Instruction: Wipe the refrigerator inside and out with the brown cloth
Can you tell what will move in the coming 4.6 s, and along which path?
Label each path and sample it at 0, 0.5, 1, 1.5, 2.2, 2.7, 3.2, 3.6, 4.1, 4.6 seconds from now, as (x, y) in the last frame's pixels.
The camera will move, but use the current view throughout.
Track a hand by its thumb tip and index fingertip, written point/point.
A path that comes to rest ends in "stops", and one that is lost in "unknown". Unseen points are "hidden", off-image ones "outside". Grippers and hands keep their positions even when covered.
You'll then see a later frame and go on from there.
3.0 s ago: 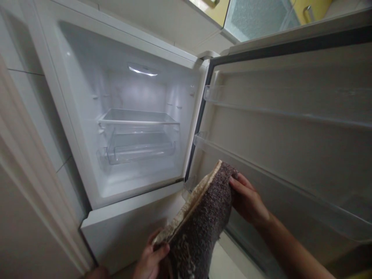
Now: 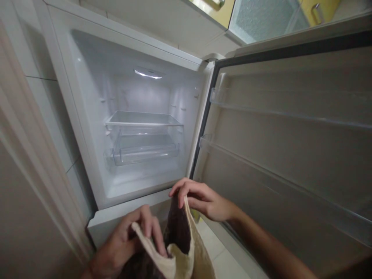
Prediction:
brown patterned cloth: (177, 248) (176, 220) (197, 223) (184, 240) (171, 233) (175, 227) (171, 235) (198, 175) (210, 209) (207, 212)
left hand: (140, 234)/(140, 239) (138, 271)/(139, 259) unknown
right hand: (187, 200)/(182, 210) (197, 170)/(194, 174) (186, 173)/(184, 176) (182, 196)/(176, 197) (195, 225)/(198, 219) (184, 204)/(179, 194) (193, 257)/(181, 210) (223, 190)/(212, 181) (211, 211)/(206, 201) (198, 198)/(196, 200)

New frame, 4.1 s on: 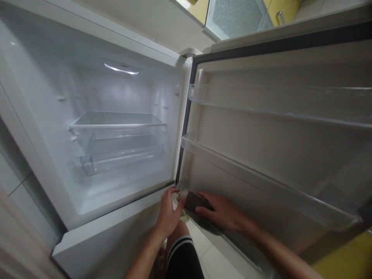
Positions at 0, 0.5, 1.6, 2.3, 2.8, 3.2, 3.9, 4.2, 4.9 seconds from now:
brown patterned cloth: (196, 209) (194, 212) (240, 221) (223, 209) (236, 213) (202, 202) (182, 206) (199, 219) (225, 214)
refrigerator door with clear shelves: (262, 151) (262, 151) (258, 143) (256, 139) (254, 140) (255, 139) (258, 153) (259, 152) (254, 140)
left hand: (183, 197)/(180, 191) (186, 207)/(180, 186) (192, 205)/(188, 191) (194, 204)/(190, 191) (196, 159)/(186, 142) (196, 143)/(191, 130) (194, 145)/(188, 131) (193, 145)/(190, 131) (195, 144)/(192, 131)
right hand: (196, 213)/(192, 202) (183, 200)/(182, 202) (234, 218)/(232, 218) (218, 205)/(216, 207) (227, 208)/(227, 209) (191, 193)/(189, 196) (184, 226)/(172, 208) (203, 252)/(194, 230) (230, 224)/(224, 206)

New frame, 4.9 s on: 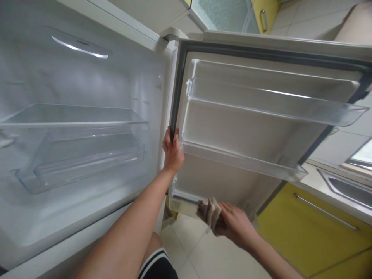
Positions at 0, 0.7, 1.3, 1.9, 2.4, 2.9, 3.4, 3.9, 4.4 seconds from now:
brown patterned cloth: (212, 215) (180, 207) (181, 199) (232, 205) (238, 189) (207, 158) (184, 168) (210, 196) (243, 183)
refrigerator door with clear shelves: (241, 139) (241, 140) (244, 142) (239, 141) (235, 140) (234, 139) (237, 141) (234, 142) (231, 139)
right hand: (217, 226)/(211, 207) (182, 211)/(184, 201) (183, 201)/(176, 194) (229, 200)/(225, 202) (242, 187)/(230, 184) (207, 166)/(202, 156) (186, 172)/(183, 166) (210, 193)/(207, 192) (248, 186)/(245, 178)

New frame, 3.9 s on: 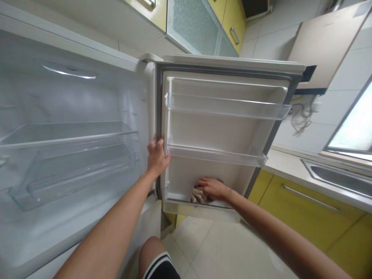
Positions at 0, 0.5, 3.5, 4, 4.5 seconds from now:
brown patterned cloth: (201, 195) (227, 178) (296, 191) (293, 134) (289, 71)
refrigerator door with clear shelves: (215, 141) (212, 139) (211, 150) (211, 147) (216, 146)
left hand: (168, 152)/(164, 136) (168, 153)/(164, 137) (167, 154)/(165, 144) (167, 154)/(163, 140) (167, 154)/(162, 138)
right hand: (201, 192)/(198, 191) (232, 180)/(228, 173) (285, 187)/(281, 189) unknown

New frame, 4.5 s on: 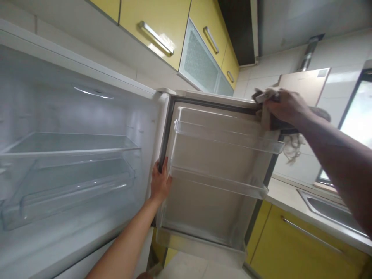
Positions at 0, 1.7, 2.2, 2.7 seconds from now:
brown patterned cloth: (276, 115) hidden (146, 159) (150, 192)
refrigerator door with clear shelves: (216, 170) (237, 181) stops

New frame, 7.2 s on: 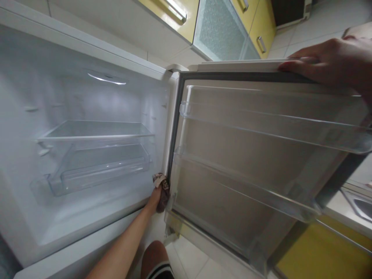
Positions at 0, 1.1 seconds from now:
brown patterned cloth: (163, 190) (173, 167)
left hand: (166, 174)/(166, 179) (179, 162)/(174, 152)

